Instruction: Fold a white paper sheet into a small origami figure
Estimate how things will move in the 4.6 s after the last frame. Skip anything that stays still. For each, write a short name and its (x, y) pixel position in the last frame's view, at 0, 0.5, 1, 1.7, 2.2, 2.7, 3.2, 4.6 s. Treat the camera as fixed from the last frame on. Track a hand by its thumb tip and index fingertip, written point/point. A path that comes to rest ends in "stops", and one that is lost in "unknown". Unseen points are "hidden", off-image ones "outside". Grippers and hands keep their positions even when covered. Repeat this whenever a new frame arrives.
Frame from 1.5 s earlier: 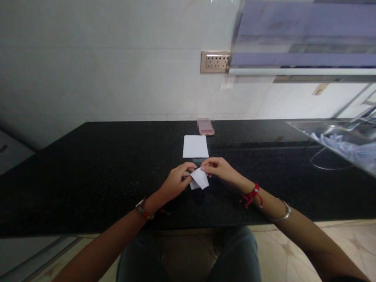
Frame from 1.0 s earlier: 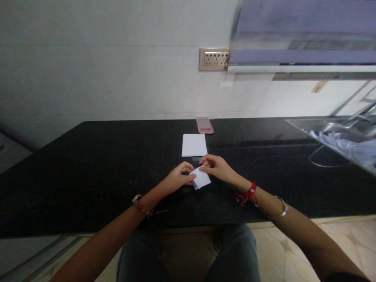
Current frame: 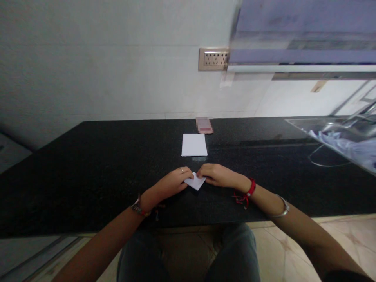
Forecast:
folded white origami paper: (196, 182) (194, 172) stops
left hand: (187, 182)/(194, 181) (191, 175)/(188, 160) (190, 180)/(193, 174) (188, 178)/(187, 177) (186, 173)/(188, 173) (185, 171)/(190, 170) (185, 177)/(191, 173) (184, 181)/(192, 174)
right hand: (205, 178)/(198, 180) (200, 176)/(193, 163) (202, 182)/(194, 174) (198, 180)/(195, 176) (200, 173)/(193, 167) (199, 169)/(195, 164) (199, 169)/(196, 166) (204, 175)/(207, 177)

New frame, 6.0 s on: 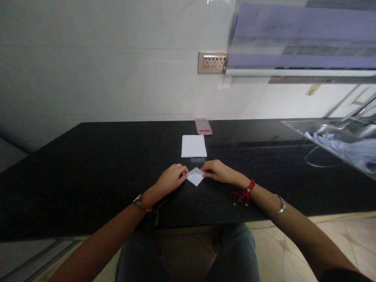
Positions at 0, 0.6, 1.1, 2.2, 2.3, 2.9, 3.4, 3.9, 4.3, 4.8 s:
folded white origami paper: (196, 176) (195, 180) (195, 181) (193, 167) (194, 166) (194, 167) (191, 162) (194, 167) (193, 171) (192, 171)
left hand: (187, 174)/(187, 176) (185, 177)/(184, 179) (183, 182)/(192, 180) (188, 170)/(188, 164) (188, 170)/(189, 162) (194, 171)/(195, 164) (186, 166)/(188, 165) (187, 169)/(188, 169) (192, 171)/(192, 169) (190, 167)/(187, 166)
right hand: (203, 176)/(200, 175) (202, 179)/(203, 178) (212, 181)/(202, 181) (201, 172)/(195, 159) (199, 169)/(195, 160) (196, 169)/(192, 163) (198, 167)/(193, 159) (193, 173)/(193, 161) (195, 171)/(192, 169) (198, 167)/(195, 168)

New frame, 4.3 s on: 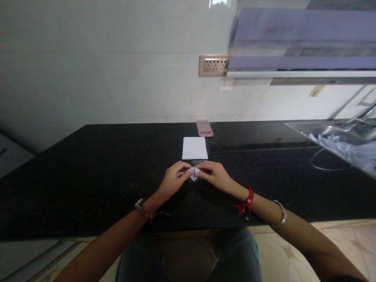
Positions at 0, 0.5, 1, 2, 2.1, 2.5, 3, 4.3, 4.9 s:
folded white origami paper: (194, 173) (193, 174) (186, 166) (191, 172) (191, 169) (192, 170) (195, 173) (196, 174) (193, 168)
left hand: (193, 173)/(193, 171) (191, 169)/(188, 169) (181, 159)/(178, 160) (192, 169)/(187, 164) (195, 172)/(189, 164) (192, 168)/(192, 161) (192, 168)/(198, 164) (193, 170)/(199, 164) (190, 165)/(192, 162)

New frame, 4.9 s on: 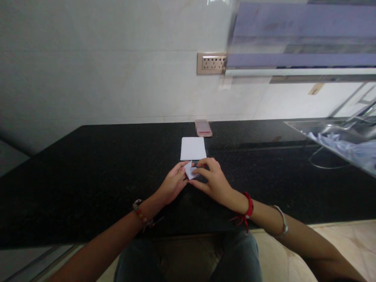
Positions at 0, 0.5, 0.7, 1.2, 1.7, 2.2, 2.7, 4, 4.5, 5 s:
folded white origami paper: (191, 170) (191, 170) (192, 169) (197, 162) (191, 166) (192, 175) (192, 175) (192, 174) (192, 170) (199, 170)
left hand: (188, 167)/(191, 163) (187, 167)/(190, 163) (188, 167)/(191, 161) (186, 166)/(184, 158) (188, 170)/(186, 162) (177, 175)/(181, 169) (187, 175)/(188, 174) (186, 174)/(188, 174) (184, 171)/(187, 165) (196, 178)/(194, 167)
right hand: (191, 179)/(193, 175) (193, 179)/(193, 176) (197, 177)/(196, 163) (209, 172)/(202, 163) (202, 172)/(198, 173) (199, 177)/(191, 167) (202, 174)/(199, 173) (195, 171)/(191, 171) (199, 170)/(194, 164) (213, 164)/(211, 156)

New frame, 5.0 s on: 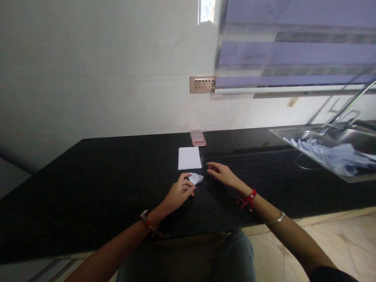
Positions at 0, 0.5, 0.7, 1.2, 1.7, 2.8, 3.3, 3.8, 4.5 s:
folded white origami paper: (196, 179) (200, 176) (209, 172) (230, 145) (229, 139) stops
left hand: (193, 186)/(191, 176) (194, 178)/(196, 172) (204, 173)/(205, 171) (225, 144)/(227, 144) (210, 155)/(212, 149) (174, 163)/(174, 159) stops
right hand: (208, 172)/(206, 165) (206, 175)/(202, 172) (217, 170)/(214, 169) (235, 145)/(233, 144) (225, 138)/(220, 135) (201, 147)/(202, 142) stops

